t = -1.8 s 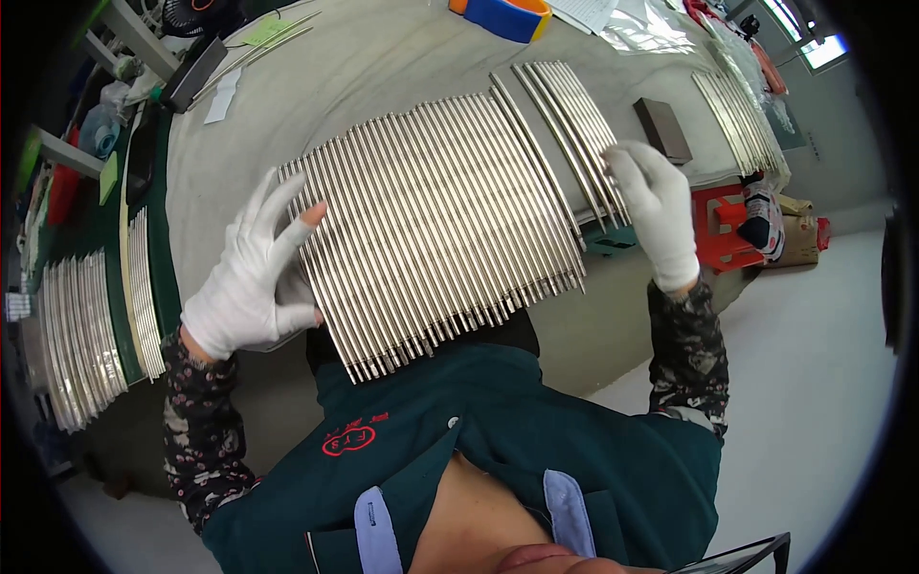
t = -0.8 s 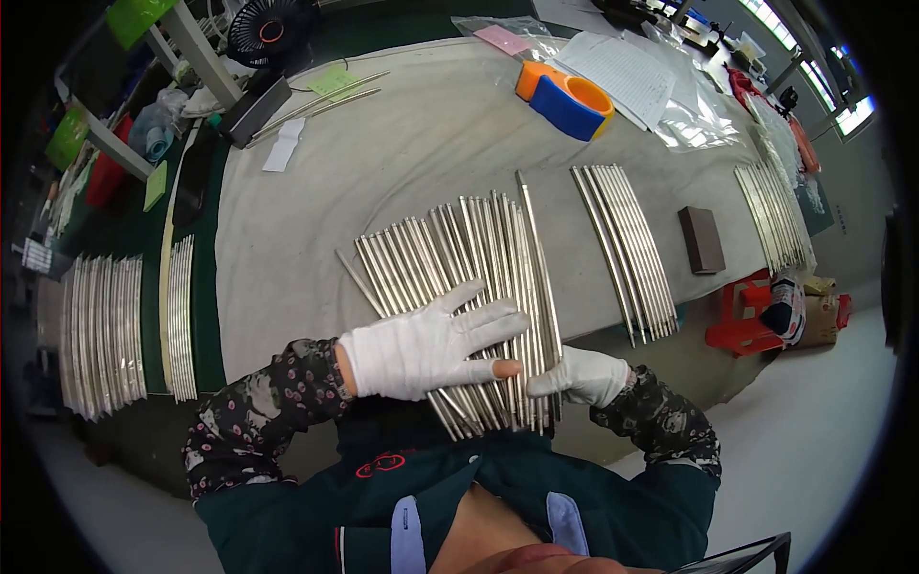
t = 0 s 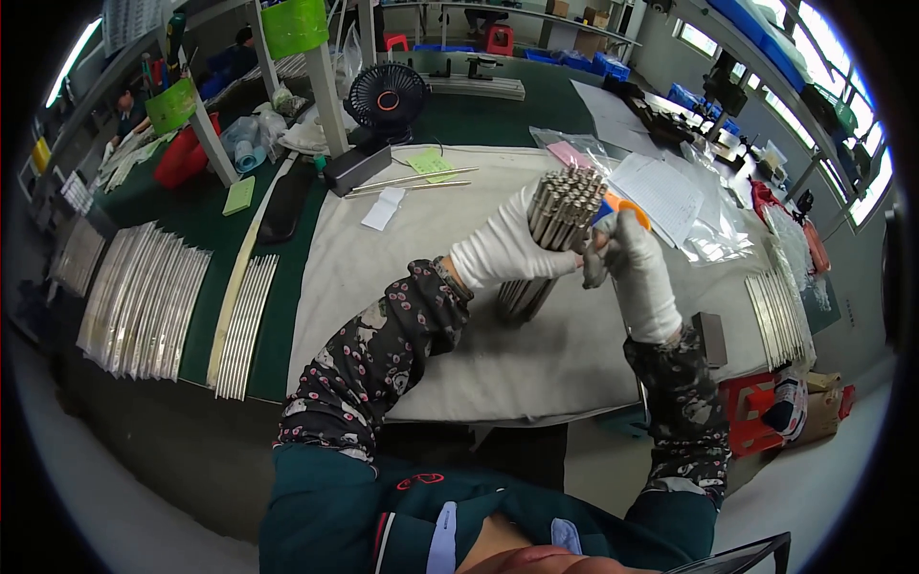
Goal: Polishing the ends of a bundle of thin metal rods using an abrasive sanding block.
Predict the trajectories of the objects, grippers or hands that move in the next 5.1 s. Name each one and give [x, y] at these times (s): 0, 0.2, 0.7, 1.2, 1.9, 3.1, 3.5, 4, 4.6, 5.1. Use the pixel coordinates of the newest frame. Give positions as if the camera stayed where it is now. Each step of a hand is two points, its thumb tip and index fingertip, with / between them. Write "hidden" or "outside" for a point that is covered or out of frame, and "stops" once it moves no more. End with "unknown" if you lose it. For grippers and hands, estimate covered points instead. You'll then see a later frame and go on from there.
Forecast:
large bundle of thin metal rods: [550, 241] [536, 238] [525, 323] [488, 356] [471, 353] [475, 345] [468, 356] stops
small bundle of thin metal rods: [649, 342] [649, 342] [649, 342] [649, 342] [643, 341] [665, 305] [606, 333] [584, 345] [587, 353] [586, 364]
left hand: [580, 260]/[584, 199] [563, 255]/[570, 209] [544, 264]/[535, 264] [494, 316]/[488, 278] [512, 415]/[554, 374] [712, 282]/[702, 283] [556, 389]/[584, 336] [580, 417]/[614, 362] [572, 409]/[614, 362] [587, 332]/[606, 294]
right hand: [623, 218]/[592, 234] [499, 316]/[521, 254] [507, 371]/[506, 358] [512, 373]/[540, 387] [652, 352]/[659, 354] [608, 363]/[624, 334] [611, 391]/[630, 364] [594, 409]/[612, 371] [596, 438]/[628, 402] [555, 447]/[586, 458]

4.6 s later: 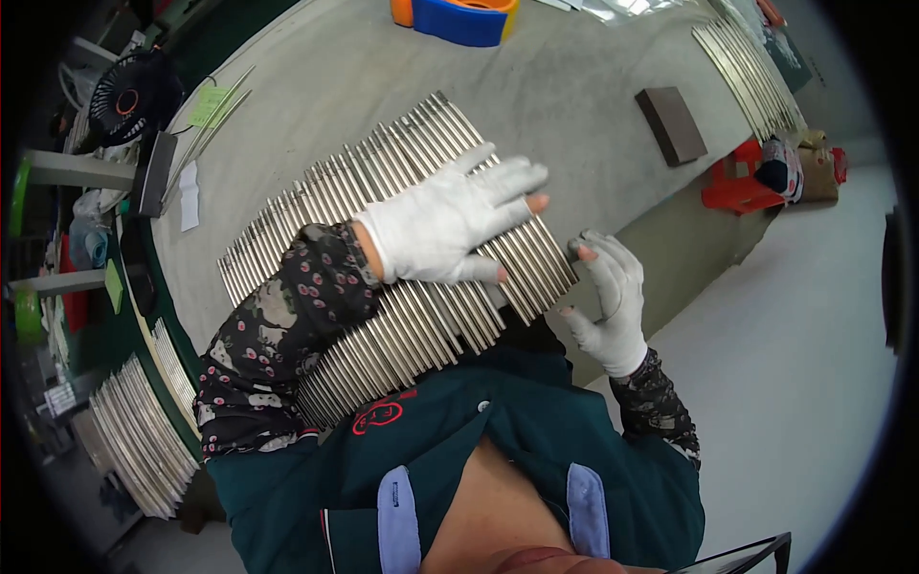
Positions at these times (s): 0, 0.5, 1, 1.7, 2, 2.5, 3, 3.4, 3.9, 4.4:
dark brown sanding block: [671, 125] [671, 125] [671, 125] [671, 125] [668, 124] [651, 268] [695, 247] [614, 263] [627, 274] [606, 271]
small bundle of thin metal rods: [495, 205] [509, 206] [509, 201] [509, 195] stops
left hand: [506, 285]/[542, 197] [490, 167]/[498, 103] unknown
right hand: [555, 305]/[580, 252] [514, 322]/[555, 325] [528, 301]/[554, 311] [646, 140]/[695, 113] [646, 132]/[679, 109] [623, 294]/[656, 253] [673, 262]/[699, 229] [621, 278]/[641, 240] [606, 303]/[625, 259] [590, 304]/[602, 258]

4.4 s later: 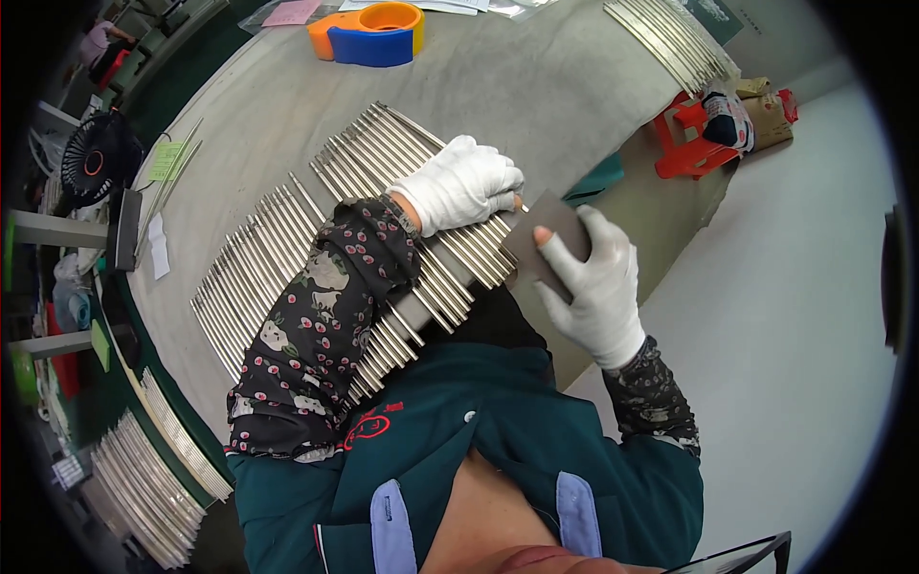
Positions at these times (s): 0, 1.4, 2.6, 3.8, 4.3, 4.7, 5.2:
dark brown sanding block: [547, 244] [577, 252] [598, 236] hidden [511, 122] [410, 78] [471, 60]
large bundle of thin metal rods: [332, 287] [330, 299] [333, 295] [294, 310] stops
small bundle of thin metal rods: [445, 191] [459, 186] [468, 185] [461, 180] [464, 182] [471, 188] [477, 174]
left hand: [520, 207]/[504, 200] [442, 166]/[451, 115] [453, 173]/[458, 119] [497, 289]/[517, 214] [509, 238]/[512, 178] [510, 244]/[499, 197] [519, 219]/[519, 161]
right hand: [543, 283]/[541, 234] [569, 287]/[581, 237] [589, 278]/[606, 225] unknown

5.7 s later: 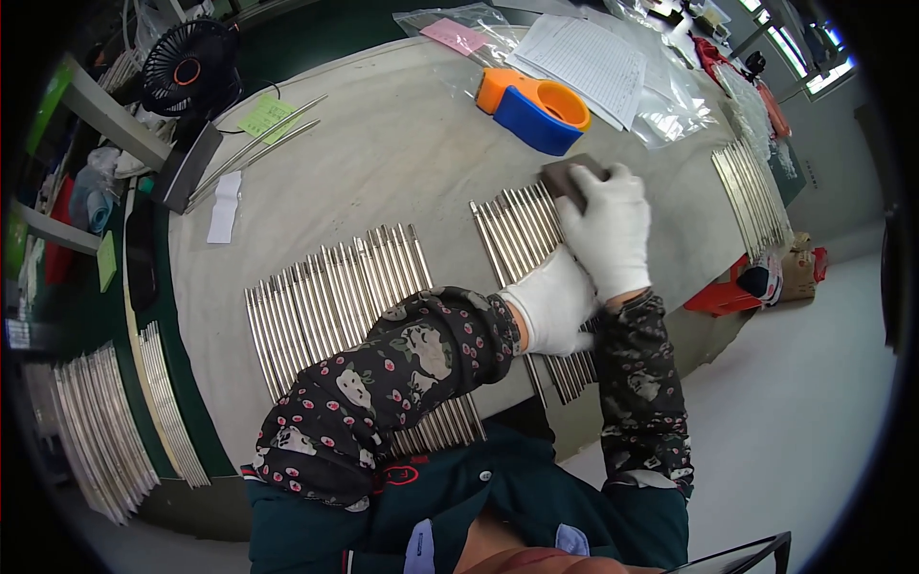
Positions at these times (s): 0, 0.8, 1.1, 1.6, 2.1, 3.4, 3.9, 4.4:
dark brown sanding block: [577, 185] [512, 203] [546, 188] [510, 195] [647, 200] [645, 382] [614, 380] [598, 347]
small bundle of thin metal rods: [560, 284] [544, 289] [544, 289] [539, 288] [569, 276] [591, 263] stops
left hand: [585, 334]/[584, 299] [587, 335]/[582, 310] [587, 329]/[583, 308] [606, 323]/[607, 284] [591, 328]/[613, 277] [526, 309]/[555, 248] [511, 325]/[544, 264] [509, 332]/[547, 264]
right hand: [568, 202]/[579, 171] [523, 222]/[528, 181] [542, 212]/[548, 177] [516, 217]/[522, 180] [640, 217]/[657, 189] [623, 402]/[657, 372] [586, 406]/[624, 372] [572, 376]/[598, 335]

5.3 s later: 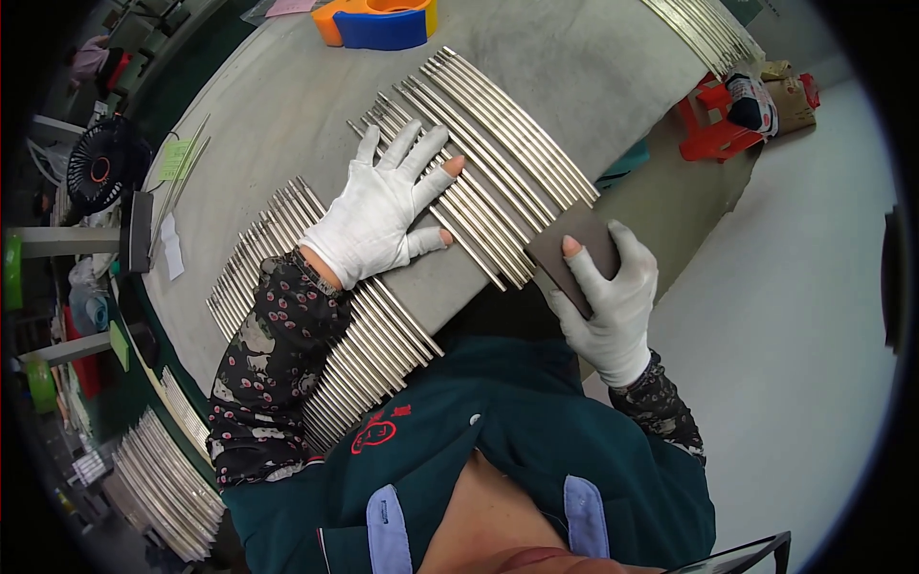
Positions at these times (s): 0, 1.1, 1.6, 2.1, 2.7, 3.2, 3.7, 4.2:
dark brown sanding block: [573, 255] [597, 251] [609, 247] [592, 277] [564, 183] [593, 219] [567, 237] [621, 256]
left hand: [452, 235]/[459, 159] [485, 205]/[482, 133] [495, 188]/[491, 121] [494, 176]/[497, 106] [467, 204]/[480, 125] [470, 205]/[474, 124] unknown
right hand: [560, 292]/[571, 240] [580, 288]/[597, 240] [594, 282]/[608, 237] [578, 309]/[595, 263] [557, 222]/[565, 167] [573, 252]/[591, 199] [559, 275]/[562, 222] [606, 289]/[623, 238]

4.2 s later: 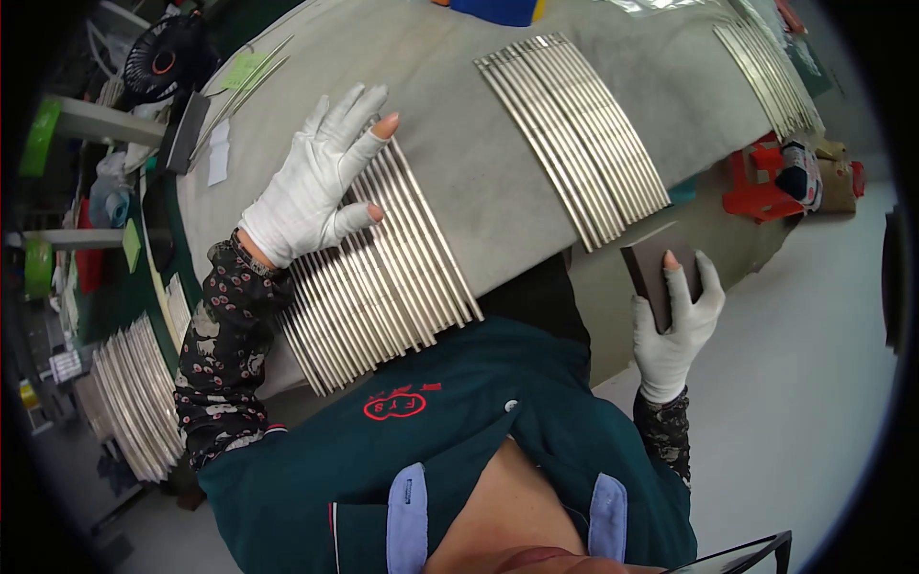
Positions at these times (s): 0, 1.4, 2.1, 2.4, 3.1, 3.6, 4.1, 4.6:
dark brown sanding block: [662, 273] [578, 308] [600, 304] [602, 284] [603, 279] [623, 275] [640, 235] [614, 211]
large bundle of thin metal rods: [366, 273] [410, 237] [412, 230] stops
left hand: [388, 224]/[399, 116] [460, 131]/[456, 75] [457, 140]/[451, 80] [459, 139]/[455, 80] [499, 169]/[508, 152] [484, 189]/[498, 169] [507, 182]/[508, 170] [512, 184]/[515, 174]
right hand: [639, 302]/[670, 255] [557, 339]/[579, 296] [580, 337]/[609, 288] [580, 317]/[608, 268] [581, 310]/[612, 259] [598, 306]/[634, 258] [620, 269]/[651, 217] [602, 247]/[622, 196]

